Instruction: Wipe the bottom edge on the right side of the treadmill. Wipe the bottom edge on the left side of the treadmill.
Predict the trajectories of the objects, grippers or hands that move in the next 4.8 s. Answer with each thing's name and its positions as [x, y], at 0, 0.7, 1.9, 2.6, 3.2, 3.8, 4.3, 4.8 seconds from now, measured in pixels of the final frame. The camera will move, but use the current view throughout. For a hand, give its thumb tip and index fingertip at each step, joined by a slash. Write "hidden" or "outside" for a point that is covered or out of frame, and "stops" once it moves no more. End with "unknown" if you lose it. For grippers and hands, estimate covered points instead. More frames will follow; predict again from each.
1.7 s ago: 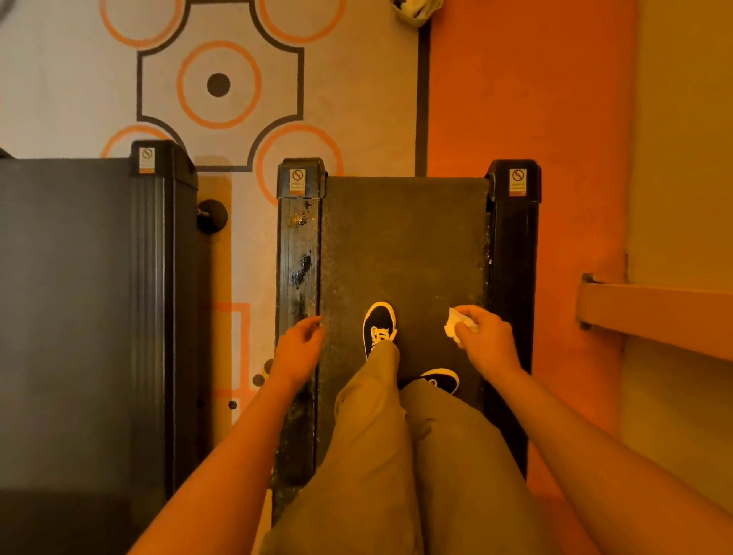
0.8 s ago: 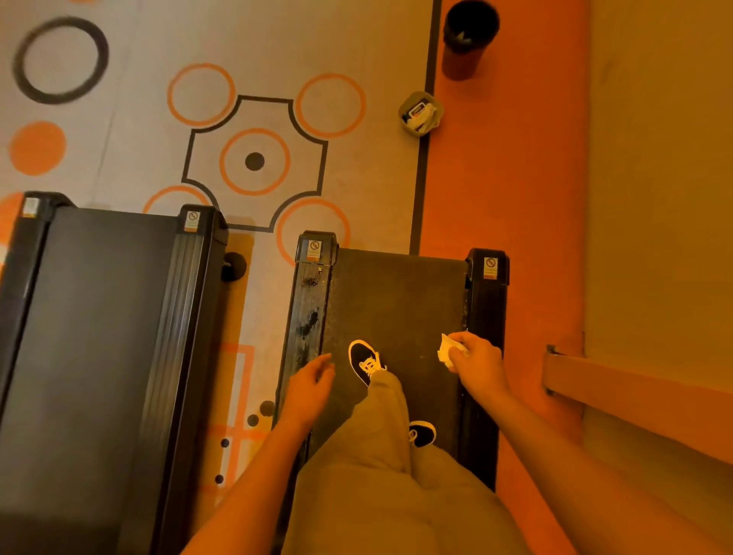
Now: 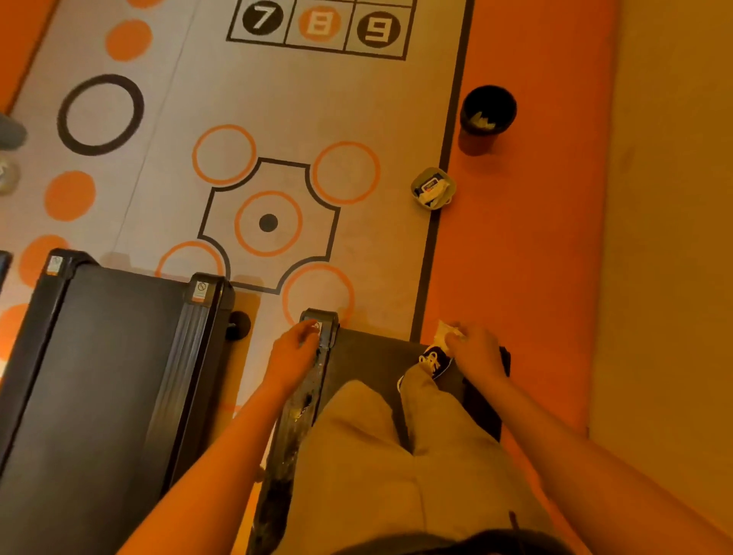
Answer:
folded white wet wipe: [444, 335] [350, 192] [261, 241] [223, 311] [260, 381] [303, 372] [328, 339] [324, 333]
left hand: [317, 331]/[316, 319] [284, 278]/[279, 275] [357, 293]/[358, 300] [309, 303]/[312, 309] [312, 322]/[318, 324] [307, 340]/[318, 339] [315, 331]/[326, 326] [315, 328]/[326, 325]
right hand: [453, 336]/[447, 321] [353, 189]/[345, 187] [259, 238]/[258, 245] [219, 307]/[225, 314] [255, 382]/[265, 383] [301, 376]/[309, 373] [327, 346]/[333, 339] [323, 339]/[329, 332]

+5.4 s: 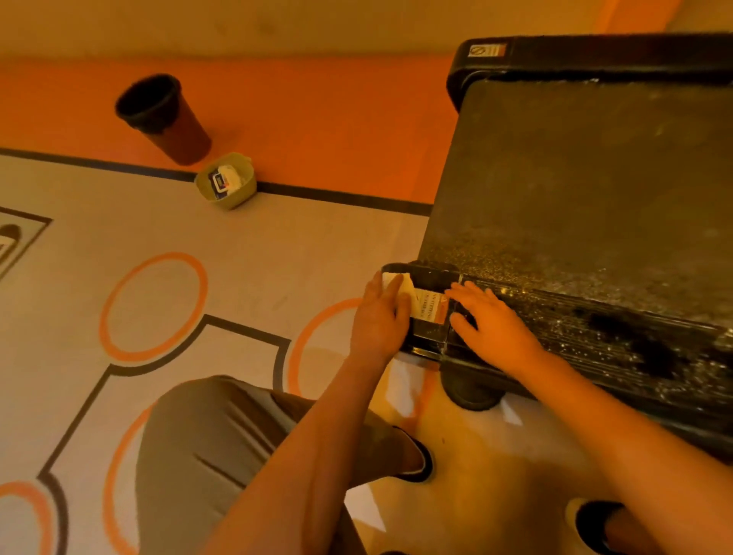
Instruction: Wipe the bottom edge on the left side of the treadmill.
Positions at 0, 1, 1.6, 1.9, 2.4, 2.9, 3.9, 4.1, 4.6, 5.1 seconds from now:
folded white wet wipe: [396, 283] [399, 278] [399, 282] [403, 275] [395, 272] [407, 268] [398, 286] [411, 266] [419, 271] [409, 300]
left hand: [406, 293]/[399, 278] [397, 287]/[399, 274] [404, 301]/[395, 275] [411, 296]/[403, 270] [405, 290]/[401, 271] [411, 293]/[401, 263] [413, 320]/[407, 290] [426, 293]/[419, 267] [433, 301]/[428, 273] [425, 339]/[419, 305]
right hand: [453, 313]/[447, 286] [525, 337]/[525, 305] stops

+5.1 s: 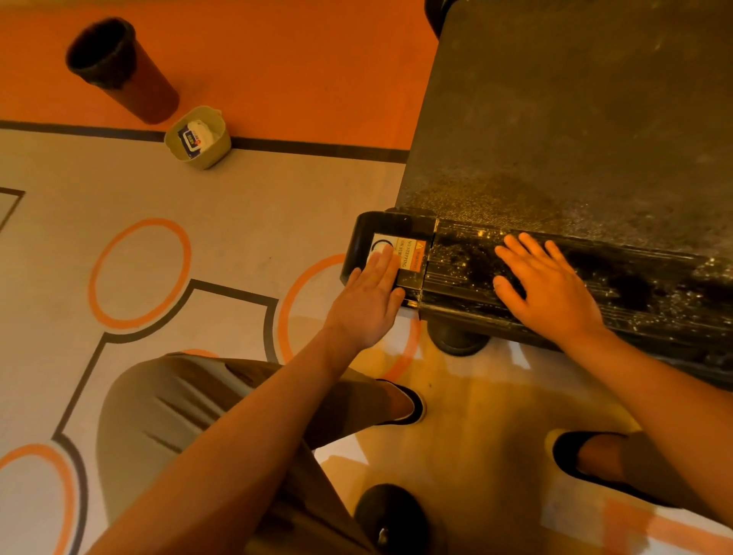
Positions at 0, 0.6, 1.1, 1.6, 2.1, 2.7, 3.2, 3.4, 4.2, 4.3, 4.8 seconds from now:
folded white wet wipe: [383, 248] [401, 215] [410, 223] [419, 217] [403, 266] [406, 271] [369, 258] [380, 262] [422, 231] [425, 219] [429, 220]
left hand: [399, 287]/[393, 253] [419, 244]/[413, 218] [427, 255]/[420, 226] [440, 249]/[431, 220] [416, 302]/[410, 265] [424, 312]/[416, 272] [399, 289]/[384, 255] [401, 299]/[396, 264] [451, 265]/[437, 229] [456, 247]/[441, 217] [456, 250]/[443, 221]
right hand: [500, 277]/[502, 246] [500, 277]/[502, 246] [500, 277]/[502, 245] [500, 277]/[502, 245] [500, 277]/[502, 245] [501, 277]/[503, 246] [500, 276]/[502, 246] [500, 276]/[502, 245] [540, 296]/[541, 257] stops

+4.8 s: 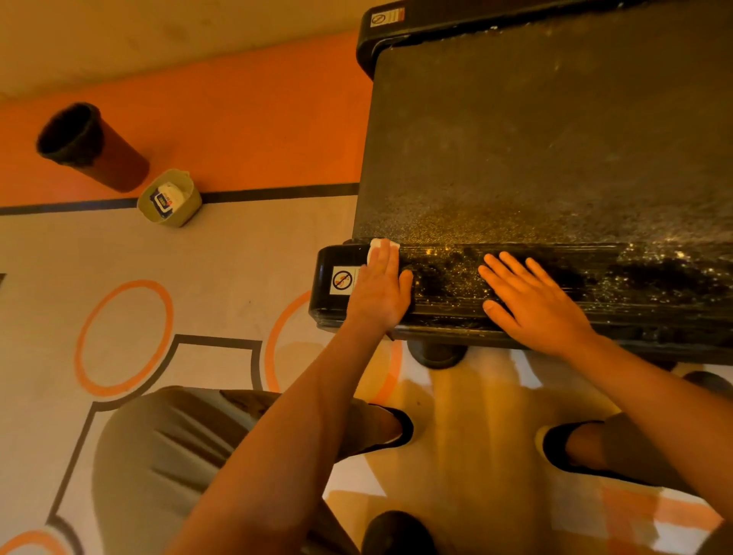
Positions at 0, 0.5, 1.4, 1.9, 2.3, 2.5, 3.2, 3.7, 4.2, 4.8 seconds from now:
folded white wet wipe: [380, 246] [381, 246] [378, 300] [366, 302] [387, 315] [386, 314] [416, 316] [437, 315] [452, 314] [487, 321]
left hand: [407, 270]/[393, 246] [407, 272]/[392, 245] [355, 290]/[346, 265] [345, 302]/[339, 273] [348, 301]/[342, 274] [348, 301]/[341, 274] [357, 302]/[351, 272] [359, 303]/[353, 273] [362, 305]/[353, 276] [365, 305]/[354, 277]
right hand: [488, 301]/[485, 265] [487, 300]/[485, 265] [432, 317]/[430, 281] [379, 316]/[373, 278] [405, 328]/[394, 290] [397, 329]/[391, 289] [433, 336]/[423, 294] [454, 335]/[444, 292] [469, 336]/[460, 292] [507, 338]/[501, 293]

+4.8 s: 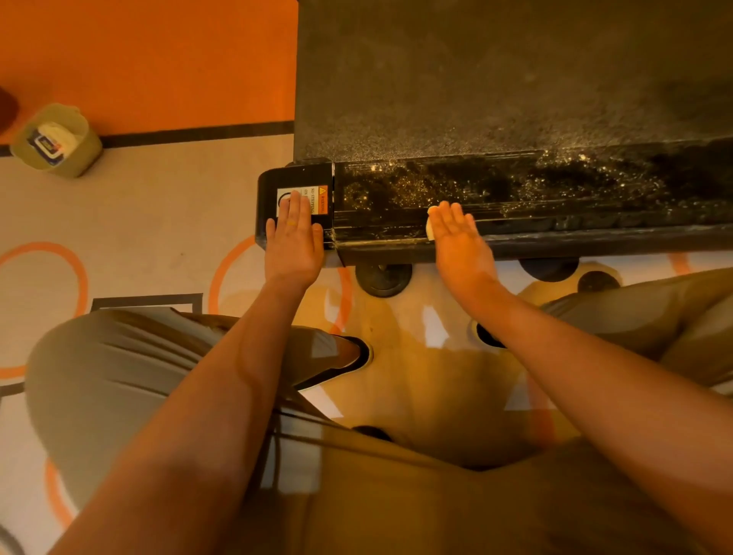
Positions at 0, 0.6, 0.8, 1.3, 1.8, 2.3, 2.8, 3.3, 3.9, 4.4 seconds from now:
folded white wet wipe: [431, 227] [419, 226] [344, 227] [366, 220] [389, 218] [469, 213] [345, 212] [380, 215] [383, 216] [460, 211]
right hand: [448, 240]/[442, 197] [437, 241]/[422, 214] [361, 238]/[348, 201] [353, 244]/[374, 201] [388, 232]/[398, 201] [470, 225]/[479, 199] [336, 239]/[349, 202] [373, 231]/[385, 197] [362, 241]/[391, 198] [435, 228]/[470, 194]

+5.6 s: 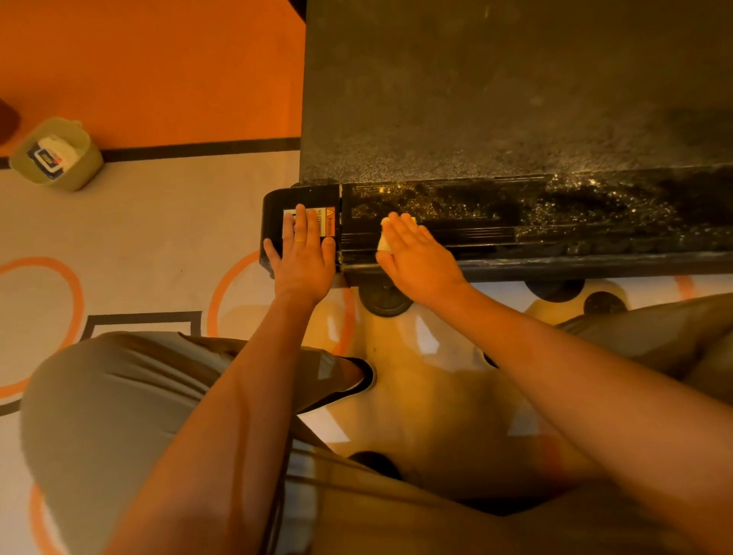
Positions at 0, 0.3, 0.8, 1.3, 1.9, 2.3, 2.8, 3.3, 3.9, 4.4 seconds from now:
folded white wet wipe: [385, 238] [418, 233] [461, 233] [355, 224] [420, 226] [422, 225] [387, 225] [399, 222] [442, 216] [472, 216]
right hand: [382, 251]/[389, 217] [398, 254]/[425, 215] [441, 249]/[466, 216] [351, 240]/[354, 210] [426, 240]/[426, 208] [428, 240]/[430, 207] [381, 245]/[382, 215] [405, 238]/[400, 206] [440, 232]/[441, 204] [477, 228]/[479, 203]

